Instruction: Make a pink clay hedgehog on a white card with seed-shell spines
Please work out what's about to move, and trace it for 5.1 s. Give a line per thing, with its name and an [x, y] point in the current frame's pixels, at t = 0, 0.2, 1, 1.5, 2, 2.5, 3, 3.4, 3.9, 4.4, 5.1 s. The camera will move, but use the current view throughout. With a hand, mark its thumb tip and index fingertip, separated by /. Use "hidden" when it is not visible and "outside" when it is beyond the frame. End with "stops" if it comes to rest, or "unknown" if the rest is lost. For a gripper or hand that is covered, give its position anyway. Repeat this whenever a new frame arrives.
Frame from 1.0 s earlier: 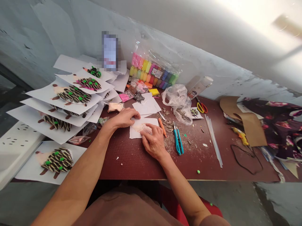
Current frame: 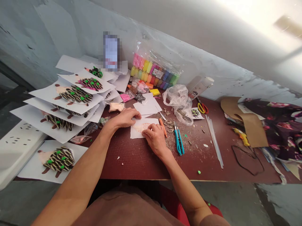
right hand: [143, 132]/[142, 133] [142, 131]/[142, 134] [151, 130]/[146, 129] [145, 126]/[143, 128] [144, 128]/[141, 129] [146, 131]/[140, 129] [145, 131]/[141, 128] [143, 134]/[139, 128] [144, 132]/[141, 126] [144, 131]/[141, 126] [146, 130]/[143, 126]

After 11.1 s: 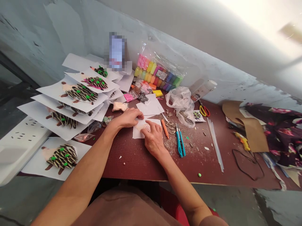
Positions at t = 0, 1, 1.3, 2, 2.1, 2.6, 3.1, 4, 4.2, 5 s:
right hand: [146, 132]/[141, 131] [147, 137]/[140, 131] [143, 137]/[139, 131] [143, 137]/[140, 133] [143, 137]/[140, 133] [141, 138]/[140, 132] [140, 136]/[140, 129] [141, 135]/[141, 130] [142, 135]/[141, 130] [144, 133]/[143, 126]

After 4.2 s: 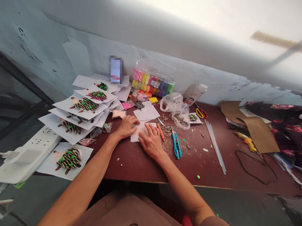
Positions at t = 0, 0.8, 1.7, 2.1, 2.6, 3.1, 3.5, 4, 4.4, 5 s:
left hand: [133, 127]/[138, 125] [133, 127]/[138, 125] [134, 127]/[138, 125] [134, 127]/[139, 125] [134, 127]/[138, 125] [134, 126]/[138, 125] [133, 126]/[138, 125] [138, 124]/[139, 122] stops
right hand: [139, 138]/[138, 134] [140, 136]/[140, 130] [142, 135]/[142, 129] [143, 136]/[141, 133] [141, 138]/[140, 134] [139, 140]/[138, 136] [138, 141]/[138, 136] [147, 135]/[144, 131] [146, 135]/[143, 132] [144, 135]/[142, 132]

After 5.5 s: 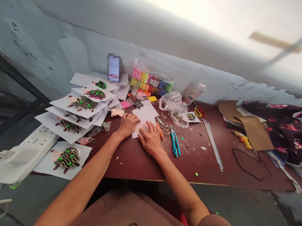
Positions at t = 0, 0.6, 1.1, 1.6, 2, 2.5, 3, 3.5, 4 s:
right hand: [139, 135]/[139, 131] [139, 136]/[137, 131] [138, 134]/[138, 129] [142, 132]/[142, 124] [141, 136]/[140, 129] [138, 135]/[137, 129] [141, 128]/[140, 125] [144, 121]/[143, 123] [143, 123]/[139, 122]

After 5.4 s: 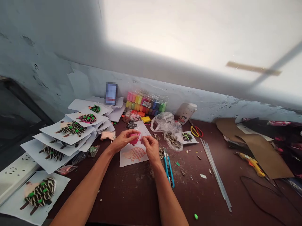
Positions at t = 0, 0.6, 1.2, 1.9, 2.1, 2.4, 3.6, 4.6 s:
small packet of pink clay: [134, 138] [135, 140] [133, 140] [131, 141] [131, 141] [131, 141] [134, 145] hidden
small piece of pink clay: hidden hidden hidden hidden hidden hidden [137, 146] [141, 141]
left hand: [139, 136]/[140, 135] [137, 139]/[139, 135] [134, 135]/[131, 137] [133, 139]/[129, 140] [132, 140]/[129, 139] [133, 142]/[130, 139] [136, 144]/[131, 145] [121, 130]/[125, 122]
right hand: [143, 137]/[140, 141] [138, 142]/[138, 142] [138, 141]/[143, 142] [132, 144]/[131, 139] [131, 144]/[130, 139] [130, 143]/[130, 140] [131, 146]/[132, 149] [140, 141]/[140, 143]

